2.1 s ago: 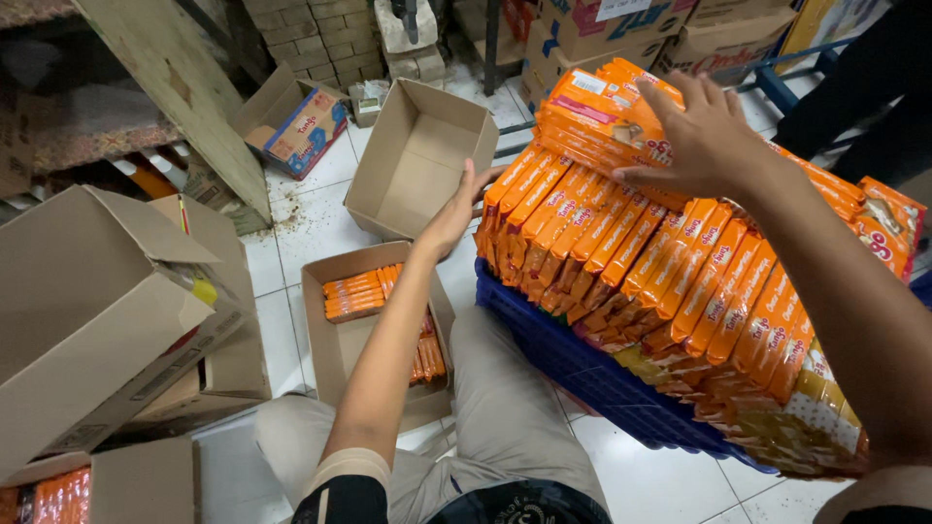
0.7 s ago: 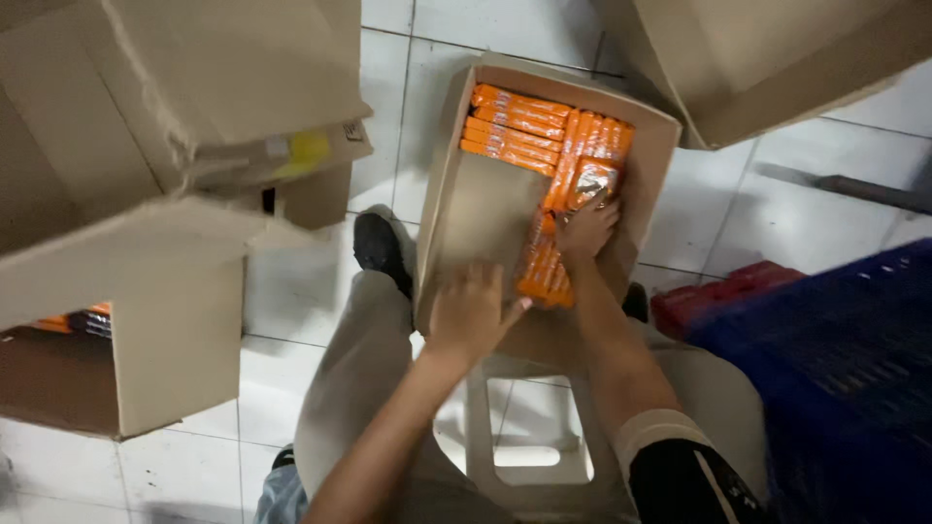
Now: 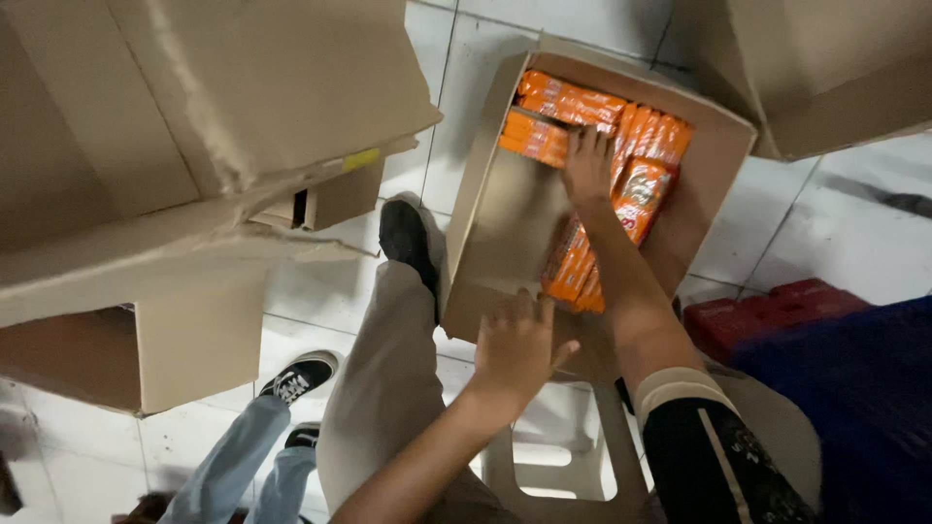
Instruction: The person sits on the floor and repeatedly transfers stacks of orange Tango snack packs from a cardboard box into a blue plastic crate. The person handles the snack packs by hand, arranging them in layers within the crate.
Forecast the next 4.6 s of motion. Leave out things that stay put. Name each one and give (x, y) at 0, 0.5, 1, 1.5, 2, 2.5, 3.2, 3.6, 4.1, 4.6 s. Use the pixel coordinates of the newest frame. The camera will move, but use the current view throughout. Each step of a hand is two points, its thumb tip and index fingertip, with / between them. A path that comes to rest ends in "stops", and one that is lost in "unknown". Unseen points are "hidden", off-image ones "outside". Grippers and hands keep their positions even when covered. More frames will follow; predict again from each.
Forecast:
stack of orange Tango packs: (550, 144) (593, 235) outside hidden hidden hidden hidden hidden hidden hidden
stack of orange Tango packs: (571, 102) (571, 102) (571, 102) (571, 102) (571, 102) (571, 102) (571, 102) (571, 102) (575, 135) (651, 270)
left hand: (576, 349)/(545, 306) (593, 289)/(548, 210) outside unknown
right hand: (570, 147)/(574, 127) (632, 319)/(657, 277) outside unknown

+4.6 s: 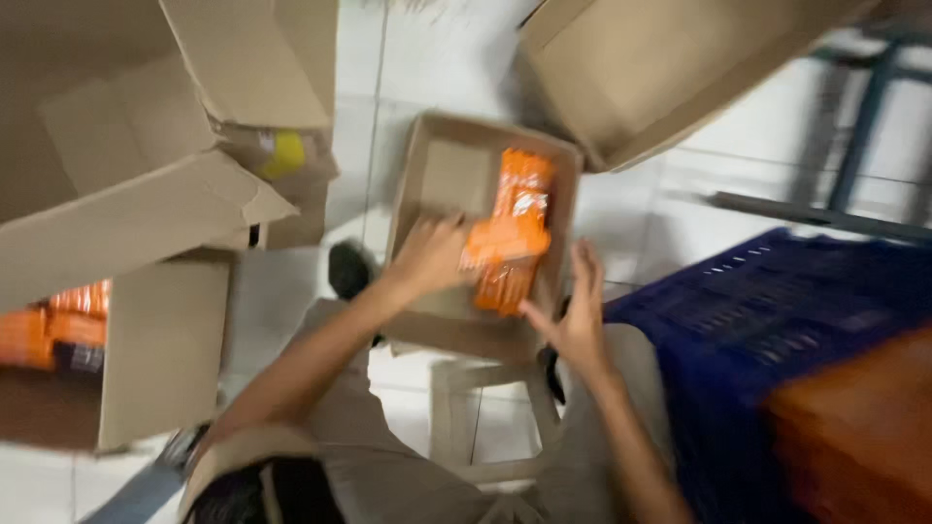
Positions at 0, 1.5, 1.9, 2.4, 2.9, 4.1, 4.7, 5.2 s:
stack of orange Tango packs: (495, 242) outside outside outside hidden hidden hidden outside
stack of orange Tango packs: (492, 287) (492, 287) (492, 287) (492, 287) (492, 287) (475, 261) (520, 353) outside
left hand: (485, 283)/(479, 235) outside outside outside (766, 304)/(775, 257) (488, 299)/(462, 263) (480, 383)/(479, 339) outside
right hand: (524, 308)/(577, 250) outside outside outside outside (594, 342)/(596, 337) (604, 395)/(614, 363) outside

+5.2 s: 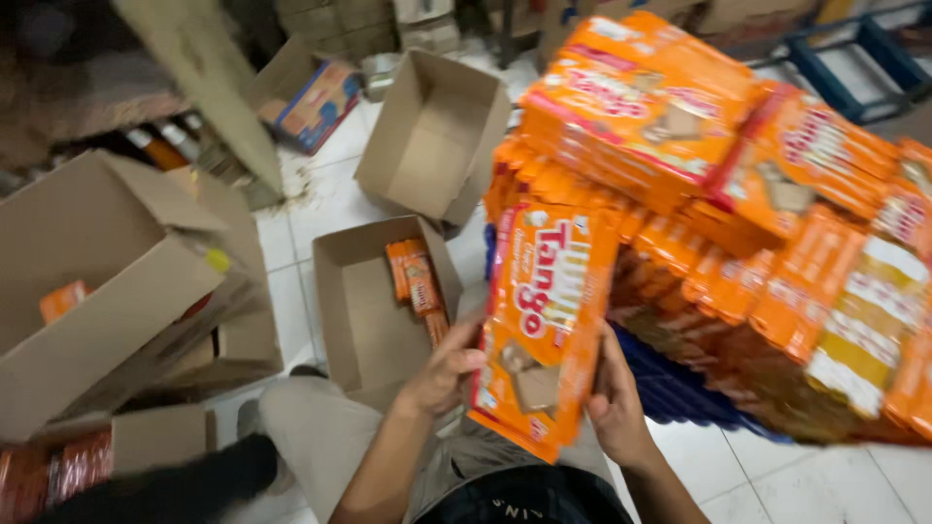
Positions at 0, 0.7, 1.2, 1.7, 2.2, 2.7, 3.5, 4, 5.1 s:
stack of orange Tango packs: (542, 323) outside (905, 209) (869, 206) (868, 194) hidden hidden hidden hidden
single orange Tango pack: (422, 287) (422, 287) (422, 287) (422, 287) (422, 287) (422, 287) (428, 295) (378, 316) (381, 317)
stack of orange Tango packs: (399, 266) (399, 266) (399, 266) (399, 266) (399, 266) (399, 266) (399, 266) (399, 266) (381, 278)
left hand: (483, 365)/(511, 318) (581, 130)/(561, 97) (496, 71)/(509, 72) (546, 77)/(559, 113) (539, 84)/(557, 120) (420, 160)/(439, 151) (431, 315)/(421, 320) (379, 327)/(378, 330) (400, 292)/(373, 282)
right hand: (602, 408)/(585, 320) outside (906, 245)/outside (816, 232)/(904, 199) (825, 232)/(875, 200) (675, 375)/(640, 354) (459, 307)/(458, 303) (456, 308)/(459, 303) (452, 300)/(456, 301)

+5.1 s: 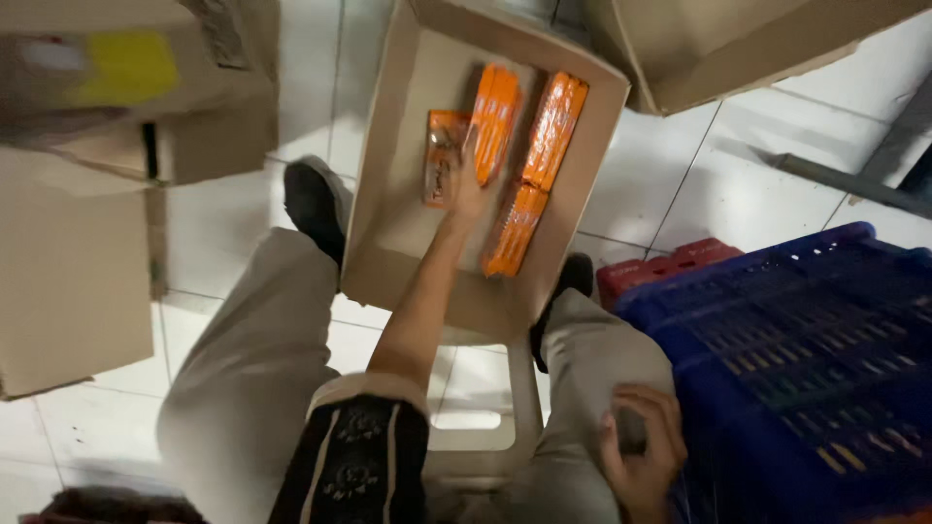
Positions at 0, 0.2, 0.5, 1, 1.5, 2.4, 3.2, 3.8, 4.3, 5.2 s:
stack of orange Tango packs: (492, 122) (486, 164) (510, 457) outside outside outside outside stops
stack of orange Tango packs: (515, 229) (515, 229) (515, 229) (515, 229) (515, 229) (515, 229) (515, 229) (515, 229) (515, 229) (509, 210)
left hand: (506, 167)/(475, 126) (481, 197)/(461, 168) (431, 484)/(465, 391) outside unknown
right hand: (612, 419)/(614, 411) (613, 418)/(616, 410) (625, 442)/(622, 421) outside outside outside outside outside outside (593, 477)/(604, 456)

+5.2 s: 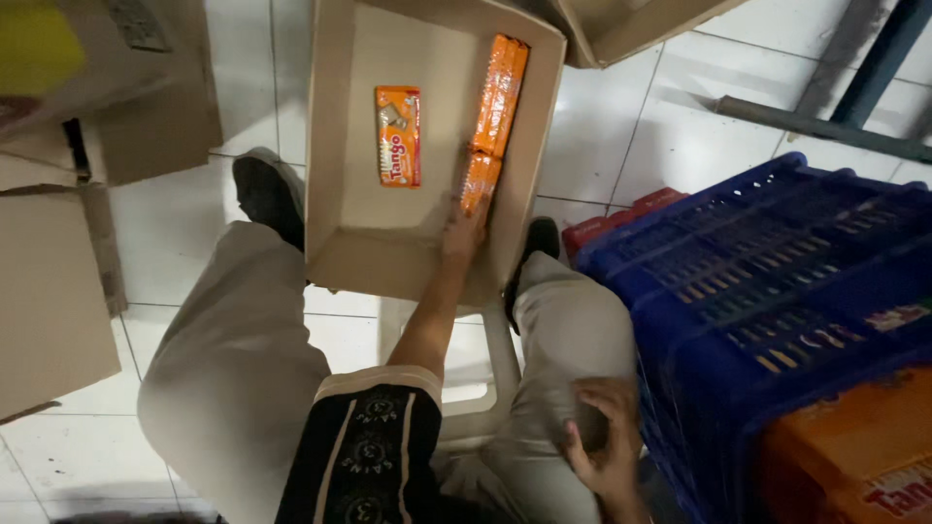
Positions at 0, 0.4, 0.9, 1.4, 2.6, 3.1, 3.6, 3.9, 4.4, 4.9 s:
stack of orange Tango packs: (478, 186) (479, 230) outside outside outside outside outside outside outside outside
left hand: (489, 227)/(491, 189) (511, 242)/(478, 203) outside outside unknown
right hand: (575, 427)/(583, 406) (593, 421)/(599, 404) outside outside outside outside outside outside outside outside

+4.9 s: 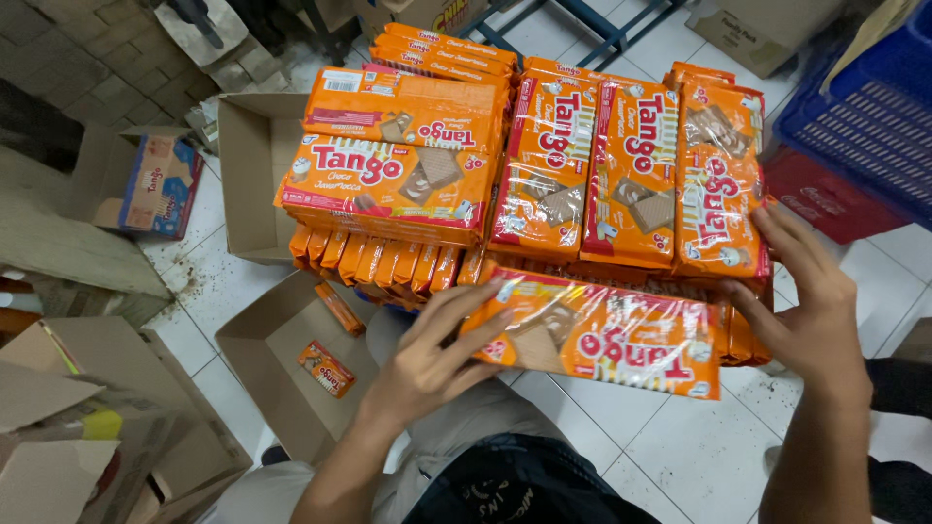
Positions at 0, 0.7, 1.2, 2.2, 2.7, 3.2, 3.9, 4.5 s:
stack of orange Tango packs: (597, 333) (637, 301) (700, 284) stops
stack of orange Tango packs: (339, 309) (339, 309) (339, 309) (321, 310) (256, 338) (203, 449) (375, 298) (379, 290)
left hand: (509, 372)/(509, 321) (547, 330)/(542, 280) (450, 379)/(432, 377) (368, 324)/(340, 318) (298, 375)/(277, 357) (241, 508)/(236, 445) (355, 307)/(362, 309) (414, 344)/(380, 291)
right hand: (730, 291)/(760, 223) (725, 399)/(751, 254) unknown

